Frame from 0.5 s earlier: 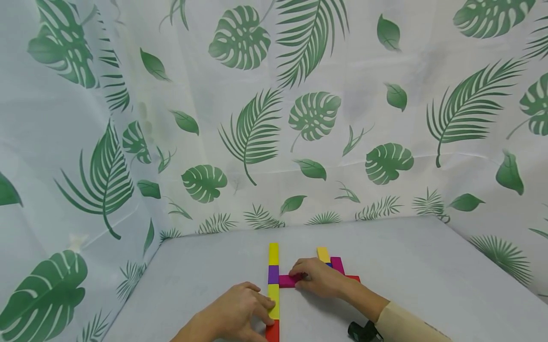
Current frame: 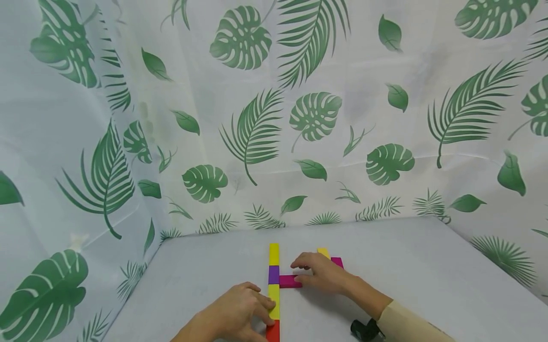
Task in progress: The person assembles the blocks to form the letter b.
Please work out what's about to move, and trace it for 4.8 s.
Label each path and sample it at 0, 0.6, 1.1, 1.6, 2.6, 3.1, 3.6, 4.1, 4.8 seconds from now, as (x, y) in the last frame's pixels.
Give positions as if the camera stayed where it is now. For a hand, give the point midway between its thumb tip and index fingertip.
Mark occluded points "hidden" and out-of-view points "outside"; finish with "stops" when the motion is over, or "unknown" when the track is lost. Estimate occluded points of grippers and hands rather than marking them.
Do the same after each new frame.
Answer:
blue block: (329, 272) (329, 272) (329, 272) (329, 272) (325, 275) (321, 272) (316, 267) (319, 278) (317, 288)
right hand: (301, 272) (315, 255) (325, 259) (334, 273) (330, 279) (327, 275) (319, 267) (323, 278) (318, 287)

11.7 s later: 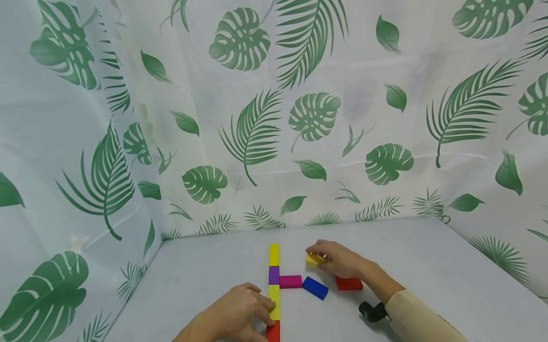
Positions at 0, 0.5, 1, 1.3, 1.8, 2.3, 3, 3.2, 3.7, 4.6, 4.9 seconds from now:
pale yellow block: (315, 260) (321, 268) (331, 286) (339, 298) (342, 305) (342, 306) (339, 309) (336, 310) stops
right hand: (320, 259) (325, 268) (336, 286) (344, 298) (346, 303) (346, 306) (350, 307) (347, 308) stops

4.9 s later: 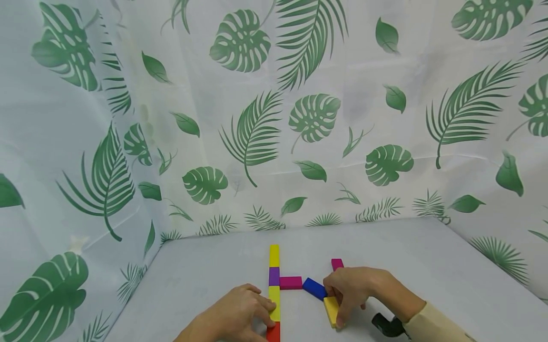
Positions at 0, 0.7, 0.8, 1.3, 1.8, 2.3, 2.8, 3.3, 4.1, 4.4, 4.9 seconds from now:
red block: (351, 287) (351, 287) (351, 287) (351, 287) (351, 287) (351, 287) (348, 285) (349, 287) (349, 289) (343, 288) (329, 304)
right hand: (343, 310) (340, 299) (341, 296) (333, 274) (337, 272) (345, 282) (349, 286) (353, 288) (354, 288) (344, 289) (332, 305)

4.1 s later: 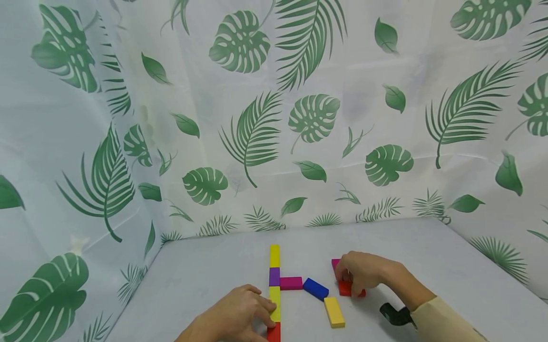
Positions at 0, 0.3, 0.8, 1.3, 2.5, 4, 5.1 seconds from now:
red block: (349, 289) (342, 288) (329, 304) (323, 317) (322, 334) hidden (323, 336)
right hand: (354, 288) (344, 289) (332, 304) (326, 316) (322, 333) unknown

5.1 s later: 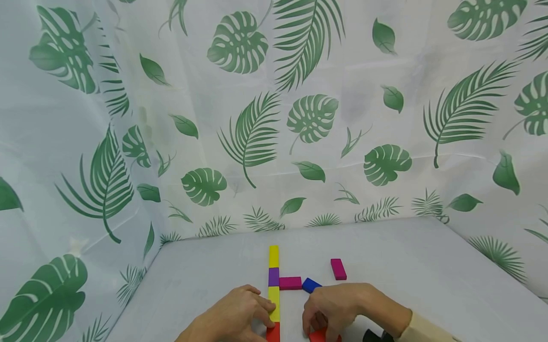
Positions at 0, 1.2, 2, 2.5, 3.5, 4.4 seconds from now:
right hand: (322, 337) (315, 266) (324, 260) (329, 263) (337, 271) (334, 267)

